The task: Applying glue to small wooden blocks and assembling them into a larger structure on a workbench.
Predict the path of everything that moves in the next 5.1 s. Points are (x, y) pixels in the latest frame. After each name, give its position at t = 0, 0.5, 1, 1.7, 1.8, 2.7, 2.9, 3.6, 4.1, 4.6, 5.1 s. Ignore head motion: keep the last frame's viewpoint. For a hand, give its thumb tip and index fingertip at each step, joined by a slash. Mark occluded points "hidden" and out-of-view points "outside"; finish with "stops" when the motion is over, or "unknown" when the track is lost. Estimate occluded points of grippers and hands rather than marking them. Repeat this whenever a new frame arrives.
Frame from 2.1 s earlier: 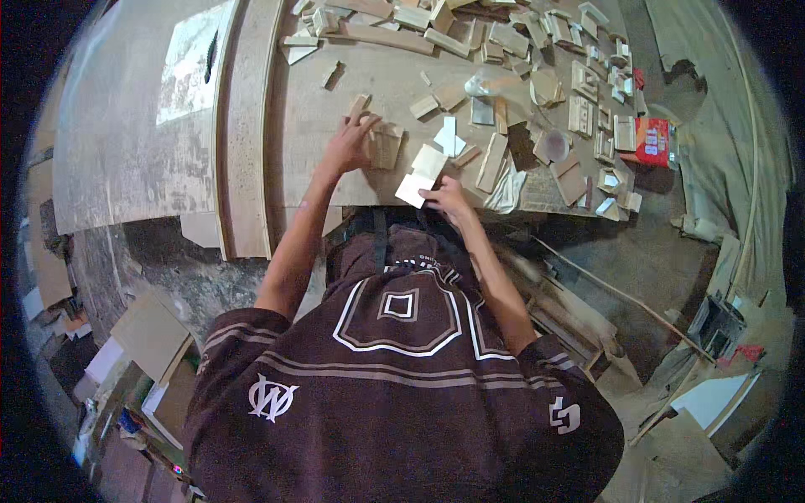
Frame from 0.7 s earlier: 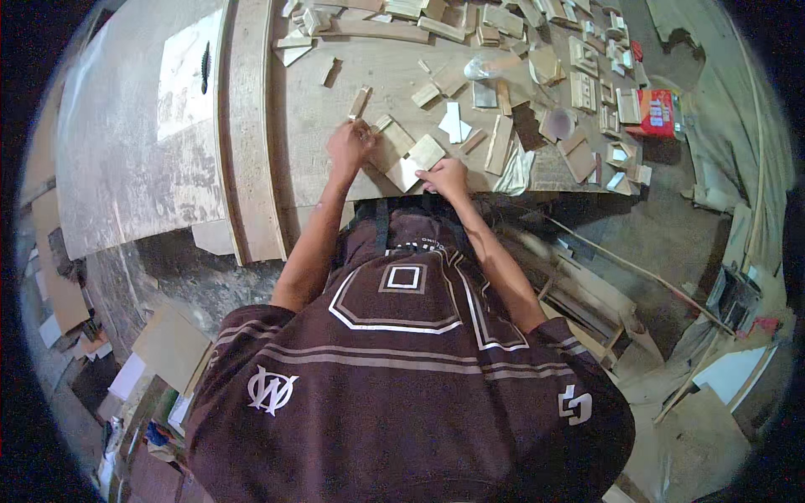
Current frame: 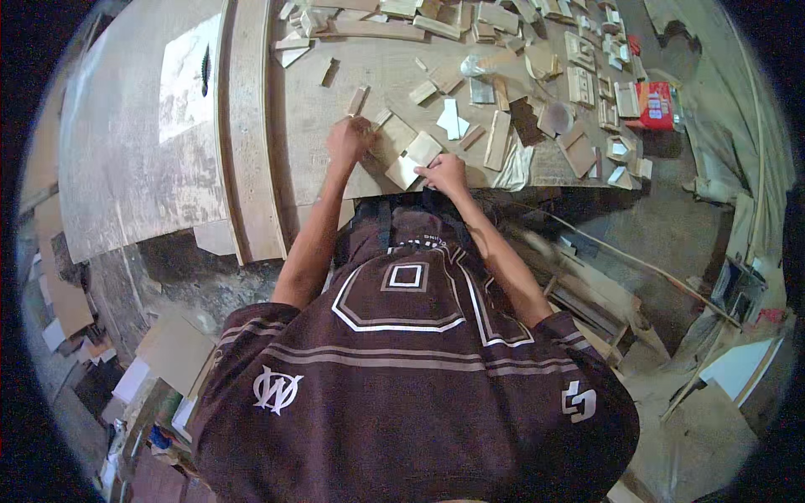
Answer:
notched board with one white face: (413, 160) (413, 154) (406, 139) (410, 140) (406, 142) (381, 131) (378, 133) (383, 124) (405, 126) (403, 116) (406, 124)
square wooden panel with a raised strip: (390, 138) (390, 134) (371, 81) (366, 58) stops
thin flat wooden strip: hidden hidden hidden hidden hidden (430, 123) (430, 123) (413, 141) (417, 141) (426, 125) (426, 131)
left hand: (377, 134)/(367, 125) (375, 132)/(367, 124) (355, 82)/(346, 75) (401, 140)/(387, 122) (404, 158)/(391, 132) (383, 146)/(383, 145) (381, 148)/(381, 145) (385, 145)/(380, 137) (397, 147)/(395, 131) (402, 133)/(398, 131) (408, 141)/(404, 138)
right hand: (416, 170)/(430, 174) (417, 162)/(427, 166) (424, 150)/(425, 152) (447, 124)/(458, 111) (442, 121)/(452, 110) (431, 142)/(445, 132) (442, 136)/(449, 132) (428, 147)/(433, 140) (426, 145)/(434, 137) (431, 125)/(434, 124) (431, 126)/(435, 123)

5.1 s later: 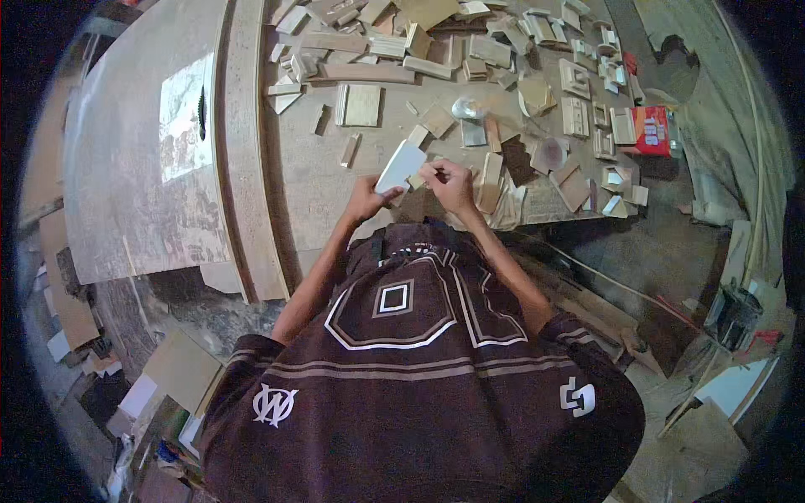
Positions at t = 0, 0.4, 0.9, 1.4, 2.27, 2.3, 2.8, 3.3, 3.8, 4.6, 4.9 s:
notched board with one white face: (400, 169) (398, 172) (388, 169) (387, 177) (390, 161) (390, 161) (375, 161) (394, 166) (391, 189) (400, 190) (372, 202)
thin flat wooden strip: (419, 179) (427, 185) (432, 189) stops
dark brown panel with a jagged edge: (517, 160) (517, 160) (517, 160) (517, 160) (514, 153) (513, 152) (511, 148) (513, 154) (513, 160) (506, 155) (426, 197)
left hand: (401, 190)/(398, 184) (399, 191)/(394, 186) (381, 192)/(371, 188) (383, 194)/(374, 193) (375, 173)/(371, 162) (375, 172)/(371, 161) (361, 174)/(361, 167) (376, 178)/(374, 169) (363, 169)/(369, 167) (417, 169)/(423, 177) (404, 169)/(427, 163)
right hand: (423, 175)/(428, 171) (431, 179)/(434, 170) (407, 220)/(406, 211) (416, 394)/(410, 374) (488, 169)/(492, 164) (492, 162)/(497, 156) (505, 147)/(514, 141) (506, 169)/(526, 147) (510, 163)/(529, 151) (522, 151)/(525, 140) (434, 185)/(434, 173)

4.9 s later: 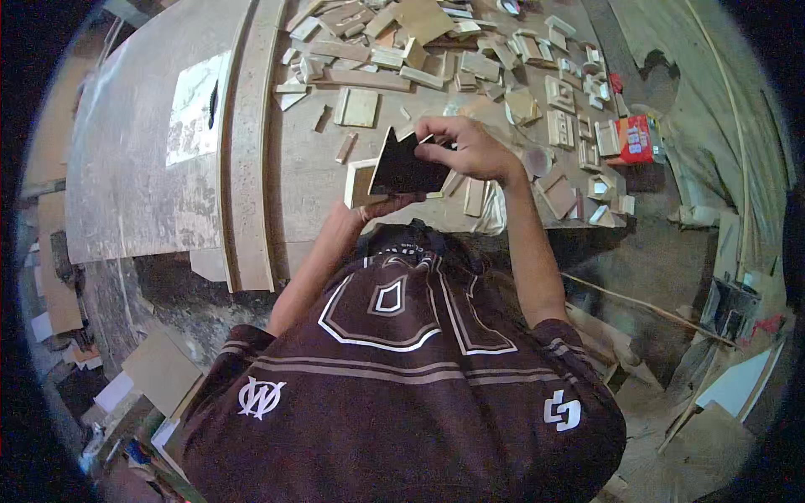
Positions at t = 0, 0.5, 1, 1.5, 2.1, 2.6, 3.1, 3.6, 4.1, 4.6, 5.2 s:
notched board with one white face: (360, 182) (364, 203) (375, 160) (382, 157) (387, 162) (380, 162) (359, 188) (351, 153) (334, 148) stops
dark brown panel with a jagged edge: (407, 165) (380, 179) (403, 148) (421, 132) (432, 136) (428, 147) (498, 173) (492, 165) stops
long brown wooden block: (474, 197) (474, 197) (474, 197) (474, 197) (474, 197) (474, 197) (474, 197) (471, 182) (403, 182) (371, 162) (369, 173)
large square plywood sheet: (424, 19) (424, 19) (424, 19) (424, 19) (424, 19) (424, 19) (424, 19) (424, 19) (424, 19) (424, 19) (386, 23)
left hand: (390, 150)/(412, 149) (376, 171)/(413, 191) (376, 165)/(386, 158) (380, 157)/(381, 154) (386, 158)/(385, 149) (382, 162)/(380, 159) (360, 184)/(355, 179) (347, 151)/(334, 140) (398, 159)/(395, 168) (376, 155)/(362, 164) (369, 162)/(364, 163)
right hand: (415, 155)/(416, 146) (380, 168)/(387, 169) (413, 134)/(414, 142) (431, 119)/(434, 124) (444, 120)/(450, 126) (437, 142)/(445, 141) (492, 181)/(496, 177) (466, 193)/(484, 184) (412, 194)/(412, 181) (441, 119)/(435, 120) (403, 19)/(405, 9)

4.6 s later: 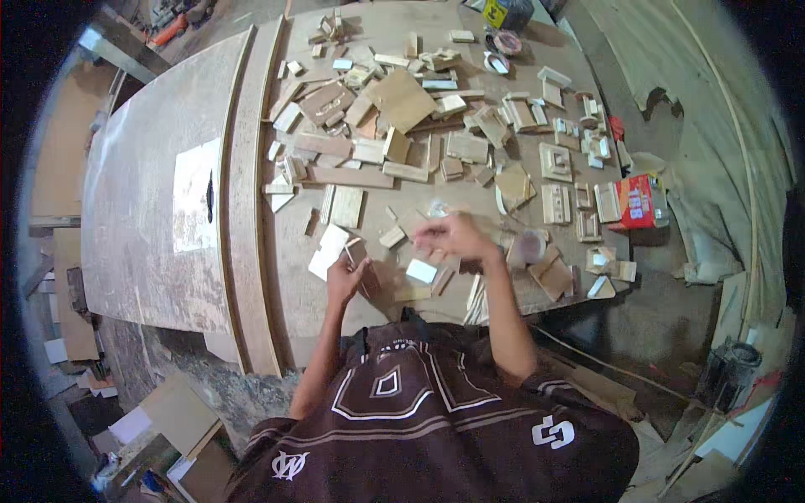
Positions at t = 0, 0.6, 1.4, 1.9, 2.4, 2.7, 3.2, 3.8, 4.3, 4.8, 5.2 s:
large square plywood sheet: (400, 99) (366, 109) (348, 114) stops
slatted wooden assembly: (441, 59) (441, 59) (441, 59) (441, 59) (441, 59) (441, 59) (441, 59) (449, 52) (462, 56) stops
right hand: (418, 240)/(414, 236) (383, 102)/(384, 89) (408, 90)/(409, 80) (412, 94)/(414, 83) (431, 91)/(432, 81) (437, 118)/(438, 95) (438, 111)/(448, 90) (452, 65)/(459, 53) (462, 65)/(471, 65) (459, 68)/(467, 69) (456, 72)/(464, 75)

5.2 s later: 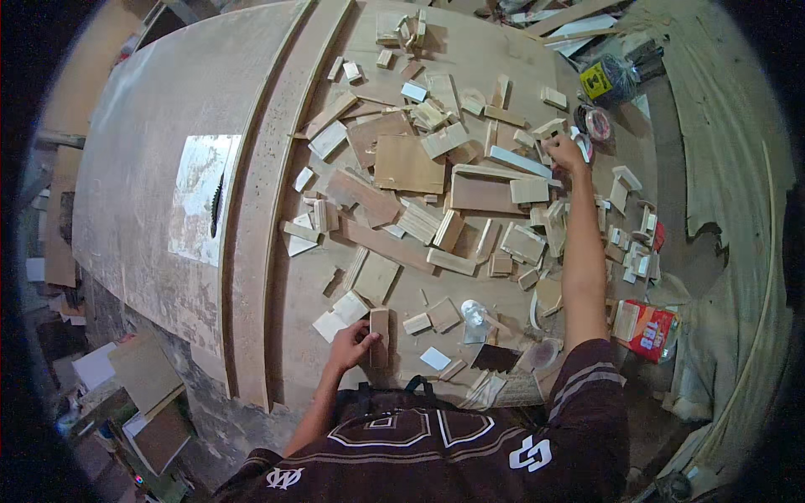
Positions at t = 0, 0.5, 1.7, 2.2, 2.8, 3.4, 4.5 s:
round wooden disc: (472, 101) (472, 101) (472, 101) (444, 118) (382, 157) (422, 213) (326, 264)
right hand: (543, 144)/(549, 149) (524, 129)/(536, 122) (479, 125)/(490, 133) (442, 111)/(453, 109) (399, 166)/(403, 155) (431, 210)/(443, 204) (327, 264)/(333, 251)

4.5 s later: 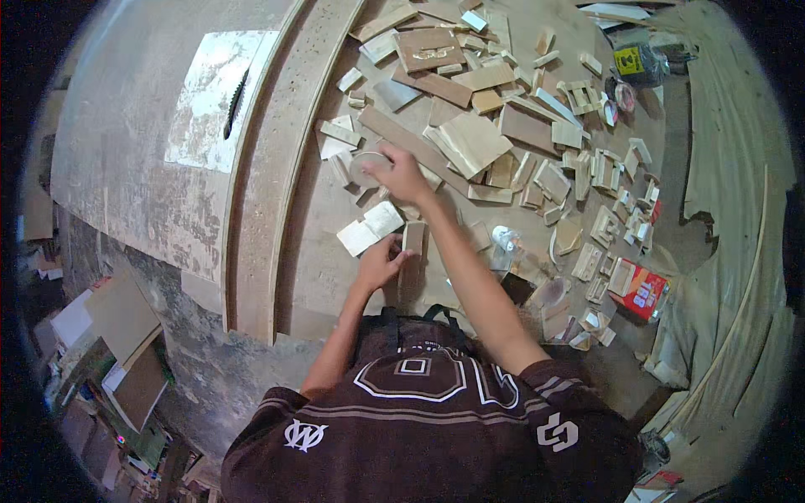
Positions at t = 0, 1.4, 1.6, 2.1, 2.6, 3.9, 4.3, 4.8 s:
long brown wooden block: (411, 251) (409, 269) (409, 269) (394, 257) (397, 255) (398, 254) (392, 278) (393, 285)
round wooden disc: (370, 169) (449, 204) stops
miniature wooden seat assembly: hidden (345, 218) (350, 228) (317, 204) (340, 178) stops
small white-faced block: (350, 79) (350, 79) (350, 79) (350, 79) (350, 79) (348, 74) (319, 166) (319, 229)
left hand: (410, 253)/(400, 244) (327, 235)/(341, 215) (331, 247)/(340, 225) (339, 217)/(308, 197) (350, 189)/(322, 175) (351, 84)/(343, 74) (328, 176)/(322, 160) (326, 236)/(317, 226)
right hand: (364, 171)/(370, 159) (411, 248)/(412, 235) (421, 265)/(425, 251) (400, 268)/(408, 244) (406, 245)/(410, 232) (402, 245)/(412, 221) (400, 259)/(413, 247) (385, 236)/(373, 205)

